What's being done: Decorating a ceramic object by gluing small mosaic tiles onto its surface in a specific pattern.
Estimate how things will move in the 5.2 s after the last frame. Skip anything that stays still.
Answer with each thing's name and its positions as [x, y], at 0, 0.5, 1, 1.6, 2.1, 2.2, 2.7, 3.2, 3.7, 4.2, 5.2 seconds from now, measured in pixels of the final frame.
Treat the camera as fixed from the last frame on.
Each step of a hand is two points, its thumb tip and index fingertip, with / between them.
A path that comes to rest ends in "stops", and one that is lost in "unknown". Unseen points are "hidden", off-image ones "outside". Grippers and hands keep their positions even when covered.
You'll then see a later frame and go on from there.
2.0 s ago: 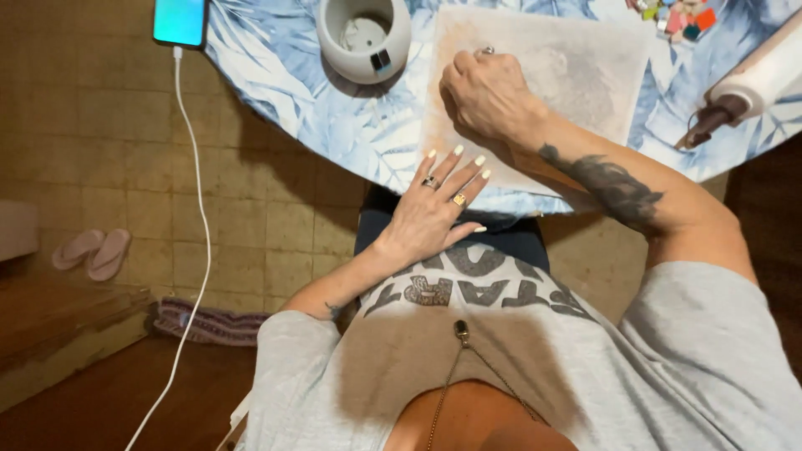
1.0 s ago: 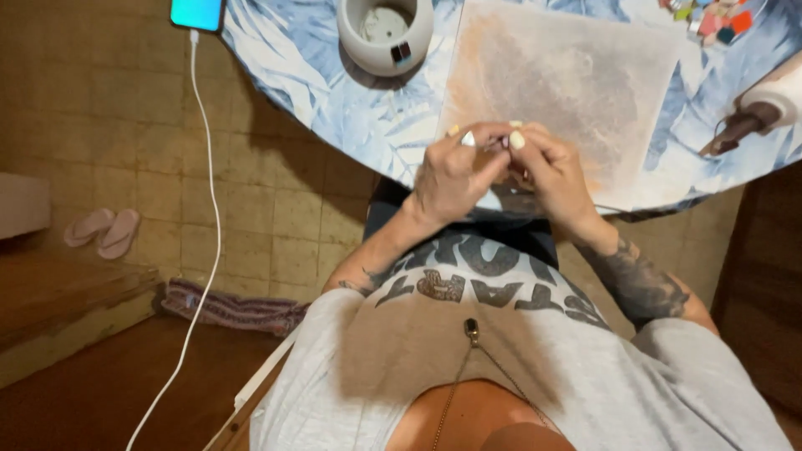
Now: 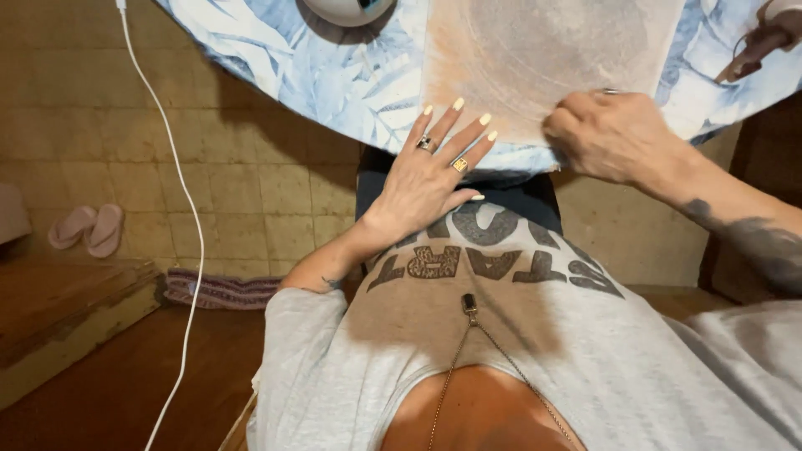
small lilac mosaic tile: hidden hidden hidden hidden hidden hidden hidden hidden [572, 47] [535, 83] hidden
left hand: [478, 196]/[495, 136] [480, 196]/[492, 136] [500, 138]/[503, 90] [510, 122]/[519, 102] [489, 158]/[489, 128] [494, 167]/[489, 128] [511, 174]/[502, 129] [535, 147]/[516, 76] [563, 84]/[563, 29] [534, 96]/[535, 76] [503, 181]/[506, 129]
right hand: [543, 131]/[562, 129] [462, 36]/[484, 40] [548, 100]/[546, 90] [520, 104]/[509, 116] [501, 83]/[504, 79] [464, 26]/[471, 17] [579, 110]/[582, 101] [648, 28]/[640, 39] [585, 34]/[563, 68] [548, 78]/[528, 98] [454, 31]/[468, 24]

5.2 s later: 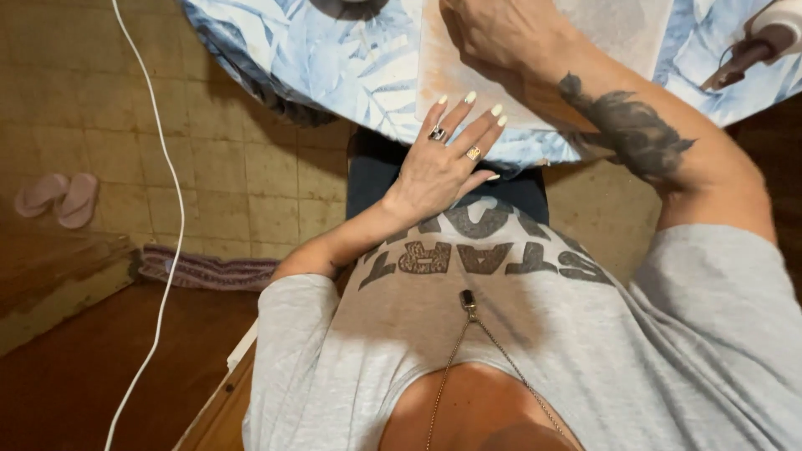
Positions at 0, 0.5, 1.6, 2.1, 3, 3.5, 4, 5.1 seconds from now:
left hand: [495, 174]/[502, 122] [519, 148]/[518, 94] [493, 178]/[492, 129] [488, 179]/[488, 128] [513, 85]/[525, 62] [492, 155]/[499, 117] [485, 174]/[495, 119] [508, 107]/[519, 74]
right hand: [459, 18]/[473, 12] [605, 77]/[593, 74] [543, 122]/[568, 117] [481, 96]/[506, 81] [530, 71]/[516, 100] [558, 104]/[577, 117] [477, 20]/[492, 32] [531, 85]/[517, 114]

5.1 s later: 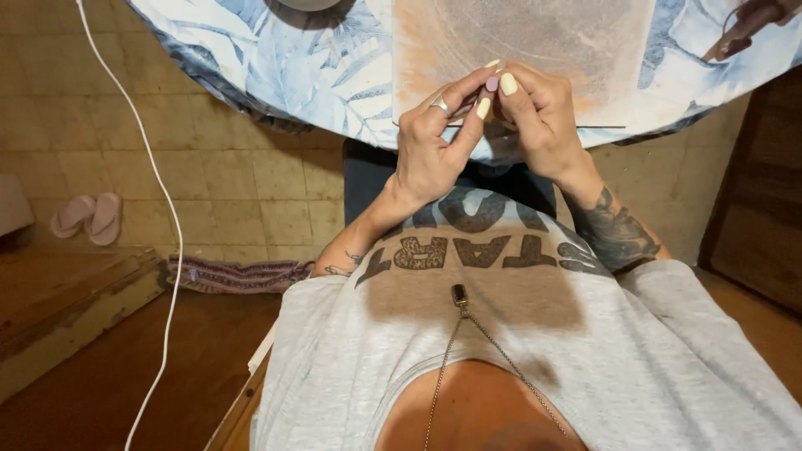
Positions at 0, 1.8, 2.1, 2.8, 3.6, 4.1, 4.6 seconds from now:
small lilac mosaic tile: [493, 84] hidden hidden [489, 77] [478, 95] hidden hidden
left hand: [482, 106]/[489, 70] [470, 156]/[467, 121] [469, 161]/[473, 122] [476, 111]/[479, 67] [477, 110]/[483, 80] [468, 111]/[463, 74] [465, 151]/[456, 111]

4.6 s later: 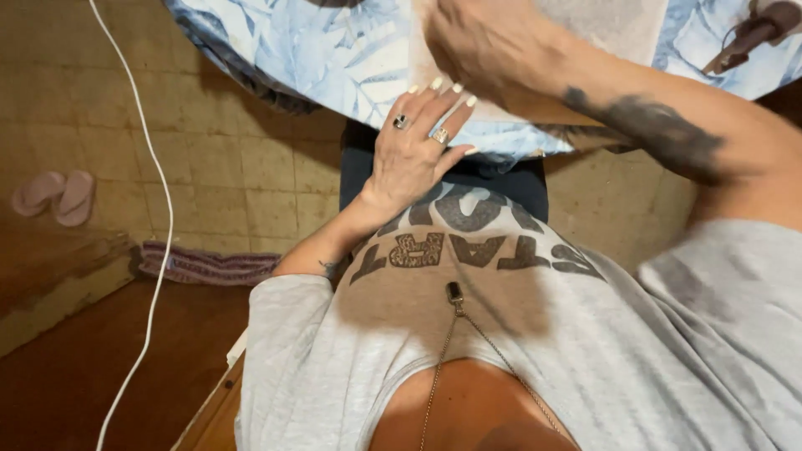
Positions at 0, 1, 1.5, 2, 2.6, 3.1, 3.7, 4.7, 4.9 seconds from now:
small lilac mosaic tile: hidden [509, 81] hidden hidden [503, 89] [496, 89] hidden [509, 82] [493, 83]
left hand: [475, 147]/[470, 105] [498, 104]/[510, 65] [470, 139]/[477, 105] [476, 168]/[468, 111] [496, 113]/[504, 68] [491, 105]/[501, 68] [482, 164]/[476, 106] [486, 120]/[495, 70] [495, 109]/[505, 56]
right hand: [450, 66]/[466, 47] [522, 80]/[506, 96] [501, 96]/[528, 95] [459, 45]/[467, 27] [512, 89]/[497, 98] [502, 84]/[487, 100] [501, 95]/[513, 92] [518, 79]/[511, 102] [505, 79]/[488, 90]

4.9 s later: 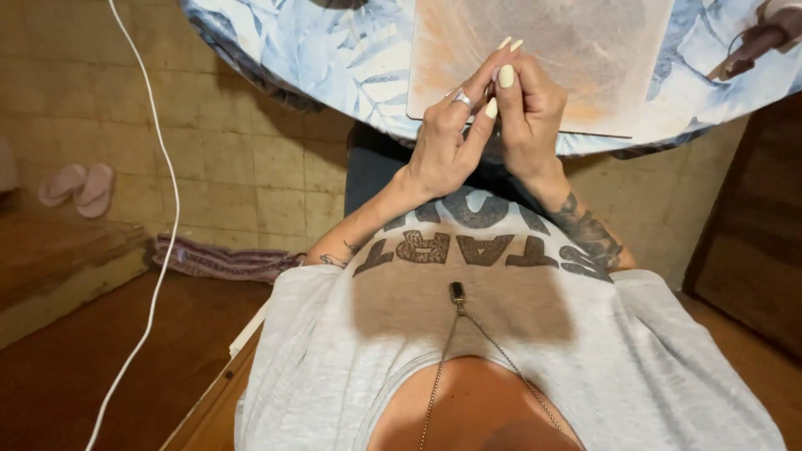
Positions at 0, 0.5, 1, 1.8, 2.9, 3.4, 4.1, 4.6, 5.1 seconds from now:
small lilac mosaic tile: [495, 76] [497, 80] hidden hidden [504, 77] hidden hidden [502, 93] [500, 92]
left hand: [496, 103]/[507, 50] [493, 102]/[506, 58] [485, 157]/[481, 98] [482, 148]/[480, 98] [498, 92]/[504, 66] [491, 128]/[491, 90] [475, 155]/[481, 105] [490, 111]/[489, 75] [489, 106]/[493, 86]
right hand: [506, 72]/[491, 85] [515, 81]/[490, 89] [544, 102]/[568, 106] [609, 92]/[613, 65] [511, 74]/[502, 90] [537, 92]/[547, 101] [487, 75]/[509, 80] [510, 90]/[511, 98] [507, 88]/[502, 100]

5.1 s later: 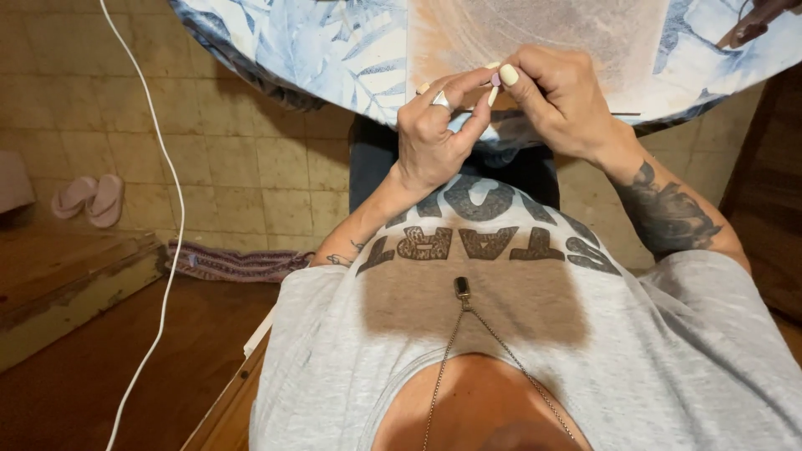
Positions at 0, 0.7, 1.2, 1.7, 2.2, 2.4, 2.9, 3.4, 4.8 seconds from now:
small lilac mosaic tile: [496, 79] hidden hidden hidden hidden [517, 63] [509, 62] [501, 73] [497, 92]
left hand: [486, 94]/[488, 73] [484, 144]/[482, 91] [481, 146]/[480, 98] [478, 150]/[479, 95] [490, 128]/[484, 81] [496, 92]/[500, 43] [501, 85]/[506, 46] [498, 92]/[509, 53] [495, 110]/[513, 68]
right hand: [503, 74]/[499, 87] [504, 89]/[518, 79] [496, 67]/[514, 72] [434, 27]/[454, 37] [583, 69]/[585, 61] [529, 56]/[522, 79] [518, 61]/[499, 73] [507, 71]/[486, 85] [526, 88]/[492, 99]

